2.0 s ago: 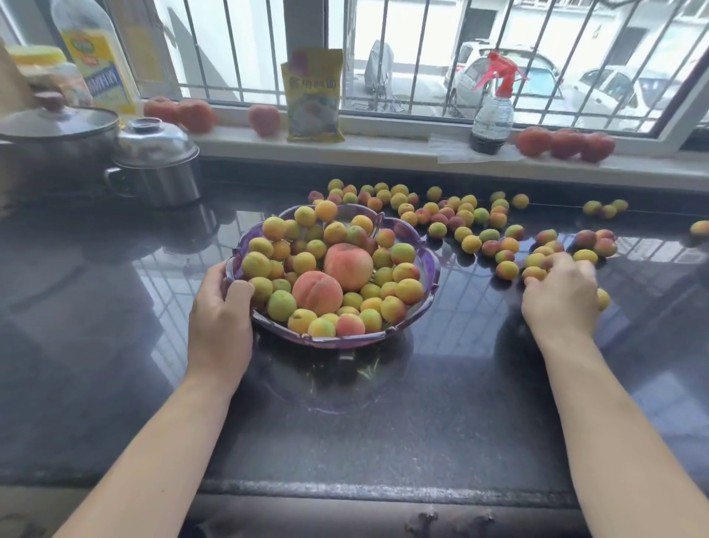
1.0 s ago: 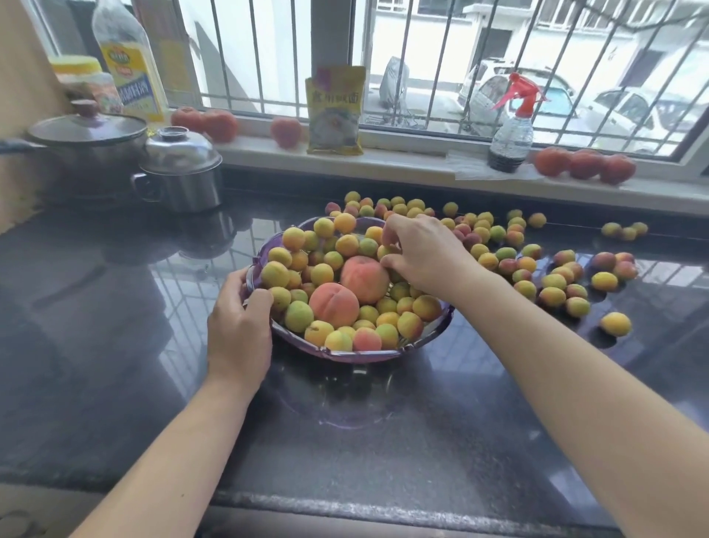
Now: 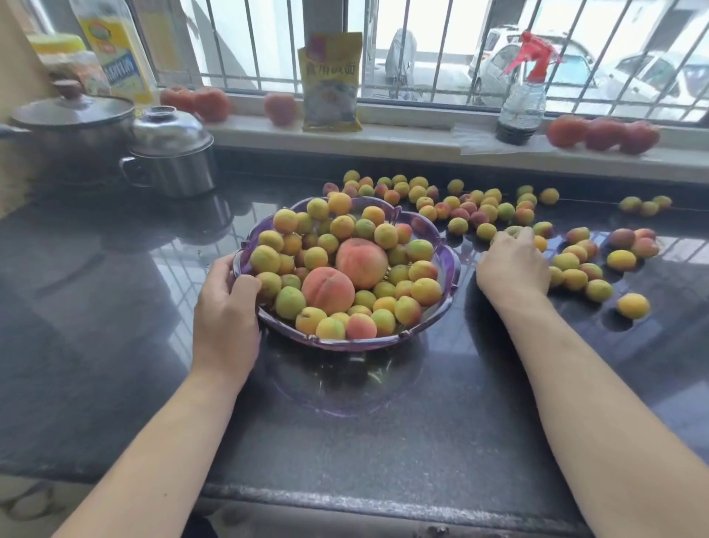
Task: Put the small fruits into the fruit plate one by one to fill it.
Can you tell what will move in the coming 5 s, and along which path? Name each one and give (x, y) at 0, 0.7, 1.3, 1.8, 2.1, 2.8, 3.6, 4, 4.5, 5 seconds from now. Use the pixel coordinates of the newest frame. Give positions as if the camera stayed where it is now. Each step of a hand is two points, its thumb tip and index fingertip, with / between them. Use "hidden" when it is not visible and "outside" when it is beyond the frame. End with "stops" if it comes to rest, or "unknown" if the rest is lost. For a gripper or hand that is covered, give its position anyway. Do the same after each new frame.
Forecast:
yellow apricot: (553, 276) (553, 276) (534, 269) (521, 263) (514, 261) (385, 270) (393, 272) stops
golden apricot: (574, 280) (574, 280) (574, 280) (574, 280) (574, 280) (574, 280) hidden hidden (389, 272) (370, 283)
left hand: (253, 279)/(266, 261) (252, 277)/(266, 261) (253, 279)/(266, 262) (254, 278)/(270, 263) (253, 278)/(269, 263) (238, 270)/(251, 269) (246, 267)/(250, 273) stops
right hand: (494, 255)/(502, 243) (389, 258)/(389, 241) (486, 227)/(491, 227) (526, 279)/(528, 271) (490, 252)/(491, 247) (366, 267)/(386, 252) (565, 290)/(576, 275) (562, 279)/(584, 270) (381, 278)/(382, 260) (365, 273)/(370, 263)

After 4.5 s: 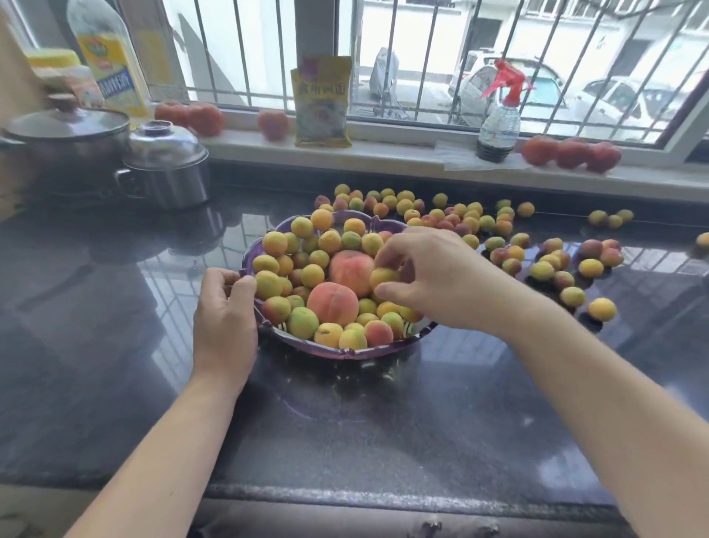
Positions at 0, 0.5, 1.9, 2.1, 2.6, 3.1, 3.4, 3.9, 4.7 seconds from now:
golden apricot: (383, 278) (364, 290) stops
green apricot: (511, 266) (511, 266) (480, 249) (446, 236) (381, 297) (197, 226) stops
red-green apricot: hidden (441, 236) (441, 236) (441, 236) (441, 236) (441, 236) (439, 235) (441, 226) (385, 275)
left hand: (247, 277)/(249, 286) (248, 278)/(252, 281) (236, 273)/(253, 286) (238, 271)/(250, 285) (235, 274)/(247, 289) (237, 275)/(249, 292) (237, 276)/(246, 293) (237, 273)/(247, 258) (240, 292)/(241, 246)
right hand: (376, 284)/(376, 268) (360, 281)/(365, 271) (476, 250)/(478, 229) (449, 243)/(442, 223) (374, 299)/(381, 285) (458, 252)/(458, 231) (434, 239)/(441, 223) (442, 226)/(443, 220) (366, 276)/(375, 273)

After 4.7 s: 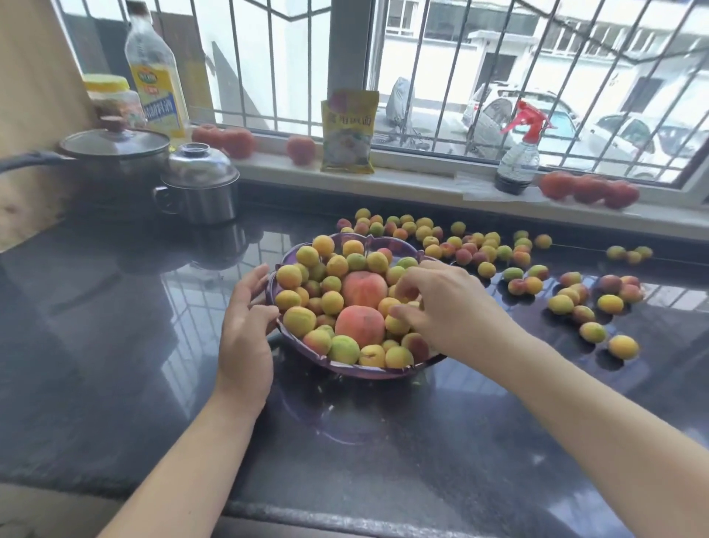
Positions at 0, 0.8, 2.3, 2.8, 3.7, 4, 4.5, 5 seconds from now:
purple fruit bowl: (363, 306) (226, 277) (266, 276) stops
yellow apricot: hidden hidden hidden hidden (327, 204) (309, 272) (303, 286) (305, 286)
left hand: (270, 311)/(273, 267) (155, 227)/(187, 228) (161, 242)/(190, 224) (166, 232)/(195, 223) (168, 226)/(197, 221) stops
right hand: (391, 302)/(399, 299) (315, 220)/(302, 230) (214, 281)/(228, 279) (340, 243)/(343, 222) (309, 201)/(304, 196) (283, 277)/(280, 257) (282, 281)/(289, 270) (364, 215)/(362, 205)

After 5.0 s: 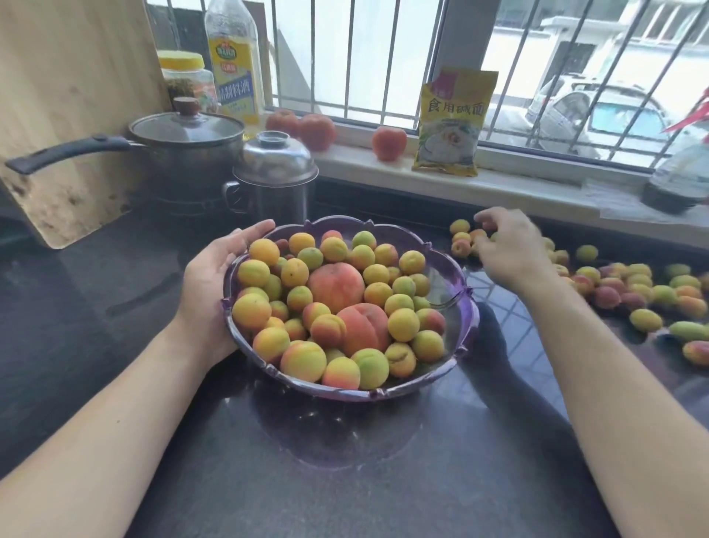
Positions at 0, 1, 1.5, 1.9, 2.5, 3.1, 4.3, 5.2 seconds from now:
purple fruit bowl: (351, 308) (354, 307) (353, 309) (352, 308) (351, 309) (351, 308) (350, 310) (371, 314)
green blushed apricot: hidden (377, 300) (358, 334) (380, 345) stops
red-green apricot: hidden hidden (479, 249) hidden hidden (408, 268) (414, 341) (414, 341)
reddish apricot: hidden hidden (461, 240) (461, 240) (461, 240) (461, 240) (461, 240) (474, 231)
right hand: (481, 233)/(476, 219) (380, 309)/(348, 303) (352, 341)/(342, 316) (458, 208)/(447, 204) (483, 251)/(485, 246) (415, 280)/(380, 262) (469, 241)/(467, 219) (478, 220)/(467, 209)

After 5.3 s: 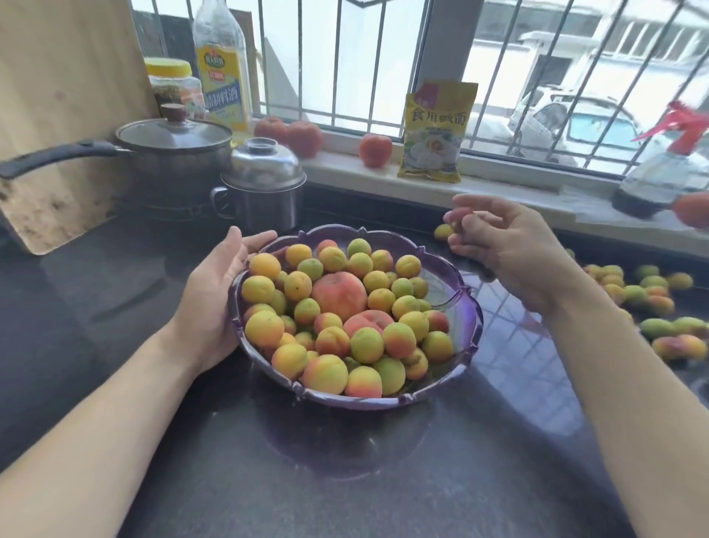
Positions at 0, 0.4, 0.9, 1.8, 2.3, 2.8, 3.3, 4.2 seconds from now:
reddish apricot: (462, 226) (413, 249) (333, 266) stops
pink and yellow apricot: (443, 232) (443, 232) (443, 232) (435, 232) (399, 219) (360, 258) (358, 261) (363, 266)
left hand: (236, 229)/(277, 239) (237, 229)/(280, 240) (243, 232)/(281, 243) (245, 236)/(281, 240) stops
right hand: (464, 218)/(455, 202) (416, 257)/(399, 230) (324, 267)/(319, 253) (438, 248)/(433, 227) (399, 235)/(387, 205) (351, 269)/(349, 244) (350, 262)/(350, 243) (486, 256)/(491, 244)

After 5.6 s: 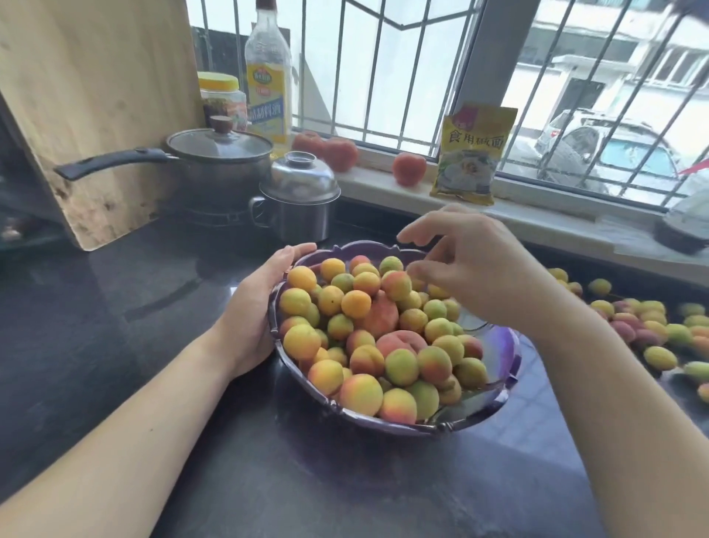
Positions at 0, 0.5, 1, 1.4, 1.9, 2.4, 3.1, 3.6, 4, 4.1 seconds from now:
orange apricot: (356, 304) (356, 304) (356, 304) (356, 304) (356, 304) (356, 304) (379, 324) stops
yellow blushed apricot: hidden hidden (512, 280) (520, 305) (365, 290) (356, 305) stops
right hand: (408, 264)/(398, 239) (475, 270)/(479, 254) (508, 276)/(494, 272) (516, 300)/(507, 294) (358, 297)/(339, 282) (362, 300)/(362, 287) (376, 313)/(373, 310) (512, 251)/(501, 251) (501, 271)/(514, 266) (500, 269)/(508, 259)

